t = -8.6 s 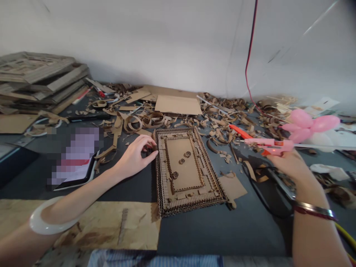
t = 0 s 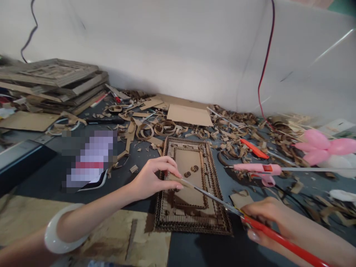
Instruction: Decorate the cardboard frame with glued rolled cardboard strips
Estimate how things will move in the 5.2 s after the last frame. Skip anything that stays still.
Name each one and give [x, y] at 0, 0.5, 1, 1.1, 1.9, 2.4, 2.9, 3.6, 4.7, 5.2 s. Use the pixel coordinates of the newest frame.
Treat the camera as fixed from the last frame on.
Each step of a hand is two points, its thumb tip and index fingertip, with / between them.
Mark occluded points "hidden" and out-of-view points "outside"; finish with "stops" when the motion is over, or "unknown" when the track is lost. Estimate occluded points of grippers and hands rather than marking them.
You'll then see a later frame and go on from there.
scissors with red and yellow handles: [242, 215] [232, 203] [228, 201] [230, 201] [229, 201] [230, 198] [229, 198] [226, 192] [223, 188] [223, 192]
thin cardboard strip: [177, 179] [174, 174] [176, 177] [176, 177] [178, 174] [182, 169] [181, 168] [180, 165] [177, 164] [176, 165]
left hand: [183, 188]/[182, 180] [181, 182]/[178, 175] [181, 184]/[181, 178] [181, 185]/[182, 178] [181, 183]/[178, 171] [174, 164]/[170, 176] [173, 164]/[170, 176] [173, 165]/[172, 178] [171, 164]/[173, 176] [172, 162]/[169, 176]
right hand: [244, 227]/[261, 239] [233, 216]/[250, 221] [234, 231]/[236, 210] [238, 241]/[237, 212] [229, 219]/[243, 218] [228, 212]/[243, 213] [227, 212]/[244, 214] [221, 206]/[234, 201] [223, 211]/[234, 199] [222, 217]/[235, 205]

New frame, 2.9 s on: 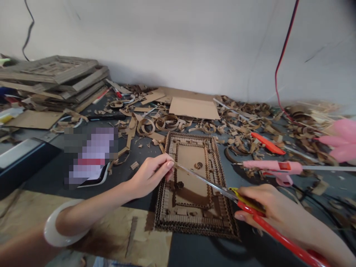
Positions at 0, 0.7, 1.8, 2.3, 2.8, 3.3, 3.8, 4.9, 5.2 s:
scissors with red and yellow handles: [235, 198] [232, 191] [228, 187] [228, 192] [229, 194] [230, 195] [228, 197] [228, 197] [232, 177]
thin cardboard strip: [181, 166] [180, 162] [177, 162] [176, 162] [178, 164] [180, 164] [178, 164] [178, 167] [150, 137]
left hand: [172, 162]/[170, 174] [173, 163]/[171, 176] [170, 161]/[173, 174] [171, 159]/[168, 174] [174, 165]/[176, 175] [173, 163]/[174, 178] [174, 163]/[172, 178] [174, 169]/[175, 183] [151, 137]/[156, 148]
right hand: [233, 213]/[252, 216] [226, 206]/[241, 202] [228, 213]/[241, 200] [226, 219]/[242, 206] [224, 217]/[243, 210] [225, 211]/[240, 209] [225, 214]/[237, 209] [221, 206]/[234, 205] [227, 188]/[240, 187]

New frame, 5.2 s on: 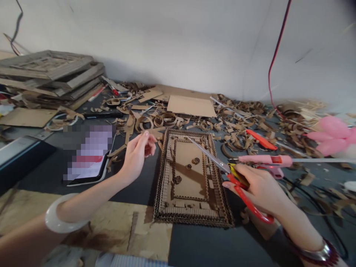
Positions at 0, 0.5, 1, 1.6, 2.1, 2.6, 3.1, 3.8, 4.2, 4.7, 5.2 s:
scissors with red and yellow handles: [229, 171] [233, 170] [283, 217] [276, 214] [271, 211] [268, 204] stops
thin cardboard strip: [149, 133] [173, 152] [175, 154] [186, 162] [189, 176] [190, 183] [187, 184] [178, 184] [177, 186] [177, 186] [179, 184]
left hand: [151, 134]/[156, 145] [172, 153]/[174, 153] [173, 155]/[173, 155] [189, 156]/[189, 155] [193, 171]/[191, 173] [191, 175]/[189, 178] [187, 178]/[186, 180] [174, 184]/[179, 180] [172, 183]/[179, 179] stops
right hand: [224, 181]/[236, 181] [232, 180]/[242, 179] [279, 225]/[283, 234] unknown

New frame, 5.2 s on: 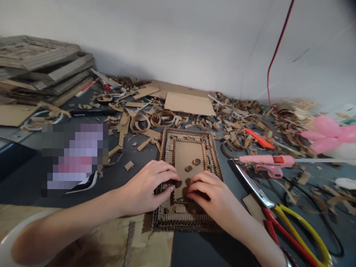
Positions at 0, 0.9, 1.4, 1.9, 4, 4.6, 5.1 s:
scissors with red and yellow handles: [269, 205] [269, 205] [269, 205] [269, 205] [275, 225] stops
thin cardboard strip: [180, 188] [183, 186] [181, 185] [184, 180] hidden hidden [198, 174]
left hand: [172, 186]/[180, 182] [179, 187]/[183, 186] [176, 184]/[183, 184] [176, 179]/[182, 181] [194, 179]/[199, 163] [201, 166]/[204, 155] [175, 163]/[177, 164]
right hand: [189, 192]/[188, 196] [194, 188]/[191, 190] [196, 187]/[192, 190] [206, 183]/[195, 182] [291, 248]/[287, 238] [290, 250]/[284, 235] [287, 250]/[286, 238]

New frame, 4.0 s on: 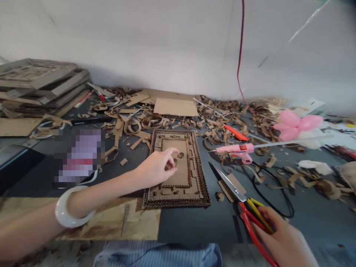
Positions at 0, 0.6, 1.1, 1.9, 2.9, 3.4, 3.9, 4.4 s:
thin cardboard strip: hidden hidden hidden hidden [145, 143] [153, 146] stops
left hand: [175, 168]/[180, 155] [182, 158]/[185, 149] [160, 156]/[162, 158] [151, 154]/[156, 154] [144, 144]/[143, 139] [152, 149]/[148, 147] [150, 147]/[149, 148] [150, 146]/[148, 147]
right hand: [254, 216]/[254, 211] [253, 217]/[252, 209] [252, 219]/[254, 212] [248, 210]/[253, 204] unknown

